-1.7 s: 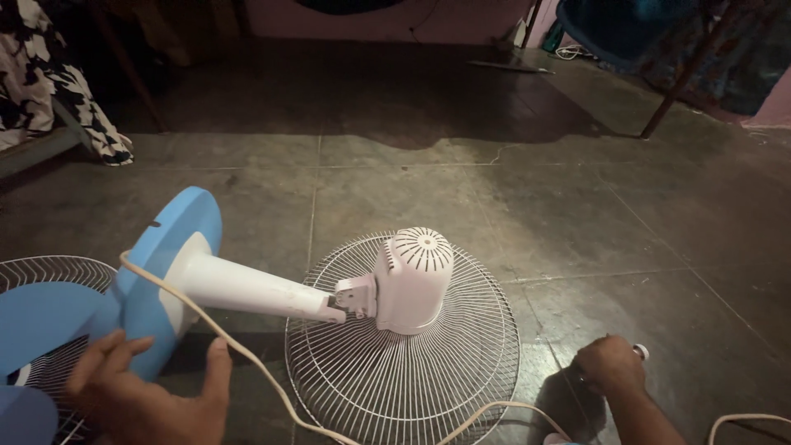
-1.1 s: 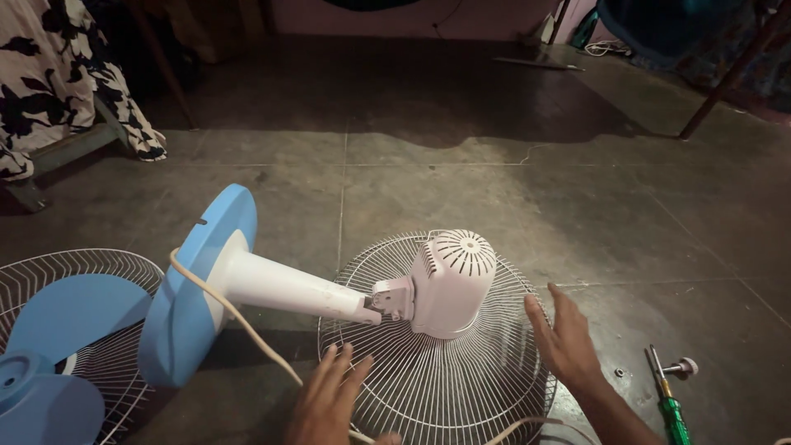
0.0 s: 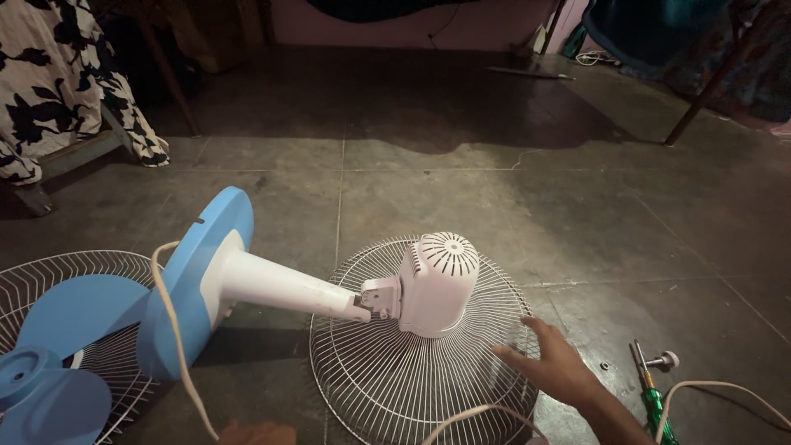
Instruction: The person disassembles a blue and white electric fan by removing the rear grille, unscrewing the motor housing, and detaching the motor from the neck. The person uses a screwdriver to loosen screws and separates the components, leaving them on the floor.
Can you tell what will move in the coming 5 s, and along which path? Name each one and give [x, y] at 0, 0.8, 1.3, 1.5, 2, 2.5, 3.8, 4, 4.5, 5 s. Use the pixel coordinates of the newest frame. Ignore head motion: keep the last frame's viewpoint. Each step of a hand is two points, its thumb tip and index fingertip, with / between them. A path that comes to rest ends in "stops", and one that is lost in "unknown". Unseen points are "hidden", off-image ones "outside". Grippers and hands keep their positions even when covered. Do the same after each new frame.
white power cord: [213, 433] [316, 387] [281, 370] [240, 395] [315, 424] [222, 422] [182, 442] [186, 420] [191, 422] [191, 422]
left hand: [295, 443]/[290, 416] [194, 405]/[211, 399] [284, 426]/[271, 430] [326, 427]/[335, 369] [403, 435]/[388, 422] [373, 441]/[360, 398] [248, 423]/[232, 391] [205, 432]/[184, 421] [293, 339]/[268, 343] [312, 241]/[232, 298]
right hand: [497, 350]/[526, 320] [551, 409]/[556, 405] [517, 374]/[521, 361] [451, 431]/[450, 415] outside/[399, 434] [421, 444]/[400, 414] [483, 343]/[510, 301] [481, 343]/[510, 300] [475, 349]/[511, 308] [467, 361]/[511, 312]

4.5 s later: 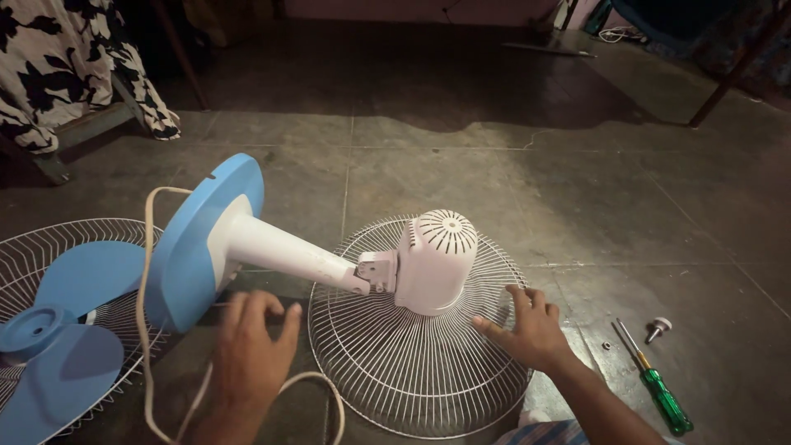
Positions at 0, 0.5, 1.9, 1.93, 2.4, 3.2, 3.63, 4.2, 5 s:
blue and white fan body with rear grille: [350, 277] [348, 280] [343, 254] stops
white vented motor cover: [436, 261] [436, 261] [423, 267] [424, 267] [420, 270] stops
left hand: [298, 310]/[274, 312] [318, 216]/[240, 269] [443, 250]/[398, 217] [445, 250]/[400, 216] [444, 256]/[375, 225] [447, 258]/[397, 232] stops
right hand: [476, 327]/[514, 289] [467, 339]/[515, 293] [456, 302]/[489, 242] [454, 302]/[482, 243] [457, 277]/[451, 267] [450, 274]/[462, 272] [457, 273]/[462, 274] [460, 268]/[455, 271] [456, 270]/[452, 284]

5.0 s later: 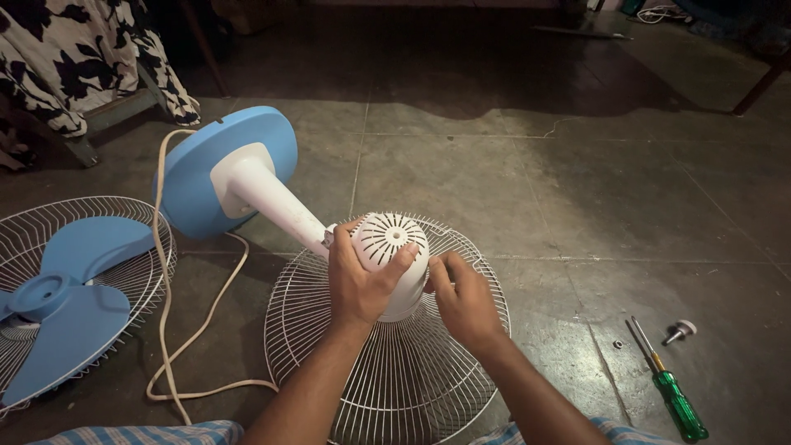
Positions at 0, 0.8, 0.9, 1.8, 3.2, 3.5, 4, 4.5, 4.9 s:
small white oscillation pin: hidden hidden hidden [559, 275] [641, 353] stops
round white plastic cap: [525, 415] [525, 415] [525, 415] [525, 415] hidden [565, 402] [600, 368] [615, 372] [624, 374]
left hand: [414, 248]/[368, 223] [413, 245]/[368, 224] [411, 244]/[370, 225] [400, 233]/[362, 219] [398, 237]/[360, 224] [399, 237]/[360, 224] [401, 236]/[362, 223] [403, 236]/[362, 221] [354, 239]/[321, 216]
right hand: [432, 260]/[431, 274] [440, 260]/[426, 279] [441, 260]/[426, 282] [582, 272]/[561, 281] [527, 416]/[549, 392] [553, 384]/[562, 376] [595, 345]/[611, 354] [595, 357]/[616, 358] [608, 355]/[641, 348]

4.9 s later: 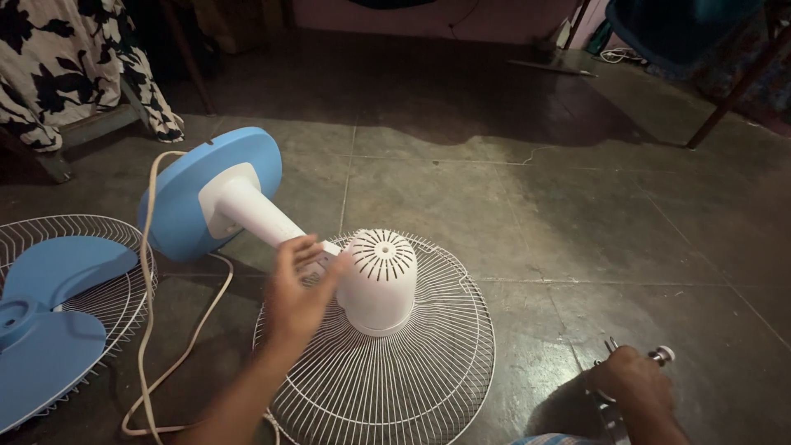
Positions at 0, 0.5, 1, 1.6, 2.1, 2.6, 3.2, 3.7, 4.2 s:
blue and white fan body with rear grille: [313, 253] [313, 253] [307, 268] [302, 296] [296, 299] [304, 301] [310, 303] [309, 298] [313, 303]
white vented motor cover: [377, 281] [377, 281] [377, 281] [377, 281] [377, 281] [378, 271] [387, 255] [409, 243] [485, 260]
left hand: [346, 262]/[312, 239] [290, 273]/[304, 218] [296, 284]/[318, 261] [312, 325]/[319, 282] [335, 329]/[319, 267] [333, 312]/[334, 278] [338, 305]/[338, 279] [343, 310]/[338, 276] [346, 324]/[338, 273]
right hand: [589, 375]/[619, 368] [416, 378]/[471, 325] [412, 418]/[439, 320] [469, 393]/[452, 305] [407, 325]/[453, 242] [383, 309]/[416, 251] [397, 298]/[433, 242] [420, 288]/[447, 231] [482, 285]/[506, 236]

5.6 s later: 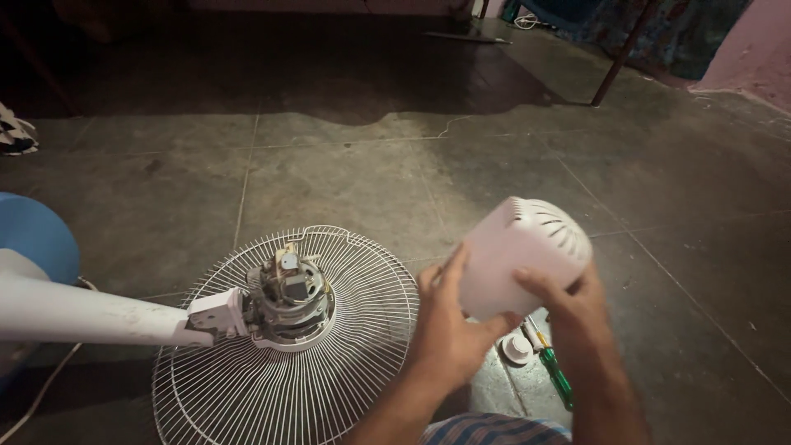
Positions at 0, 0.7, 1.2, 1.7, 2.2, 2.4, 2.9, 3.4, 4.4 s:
white vented motor cover: [522, 257] [640, 288] [646, 308] [632, 318] [600, 321] stops
green-handled screwdriver: [548, 355] [548, 355] [548, 355] [548, 355] [548, 355] [548, 355] [548, 355] [548, 355] [538, 332]
left hand: [518, 318]/[456, 242] [613, 346]/[593, 299] [624, 366]/[606, 316] [620, 368]/[592, 328] [401, 397]/[386, 346] [228, 404]/[226, 358] [191, 343]/[178, 287] [212, 365]/[196, 290] [240, 394]/[219, 311]
right hand: [525, 275]/[540, 243] [610, 285]/[699, 290] [618, 306]/[686, 314] [619, 312]/[738, 347] [598, 279]/[726, 291] [536, 260]/[651, 244] [302, 265]/[375, 205] [268, 328]/[322, 235] [569, 340]/[584, 329]

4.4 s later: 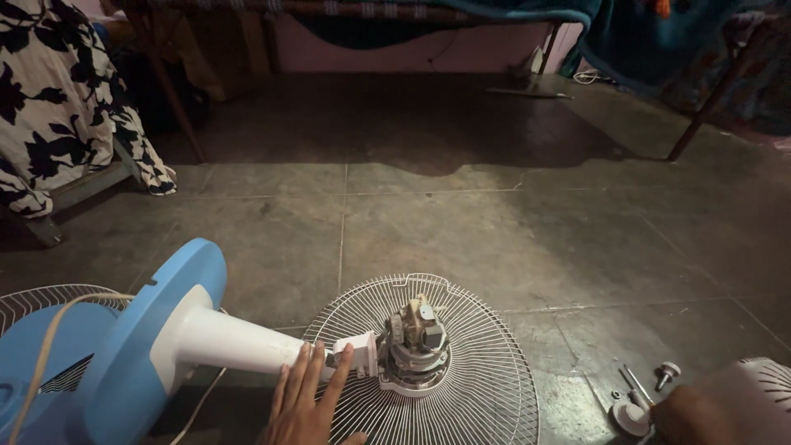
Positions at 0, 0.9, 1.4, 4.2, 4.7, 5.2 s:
blue and white fan body with rear grille: [324, 362] [324, 362] [324, 362] [331, 296] [300, 322] [315, 319]
green-handled screwdriver: [649, 403] [593, 352] [510, 352] hidden outside outside
left hand: [364, 433]/[346, 349] [305, 421]/[283, 399] [373, 434]/[276, 407] [336, 304]/[320, 295] [356, 378]/[343, 340] [355, 373]/[346, 342]
right hand: [687, 417]/[704, 405] [580, 366]/[596, 353] [496, 352]/[509, 334] unknown

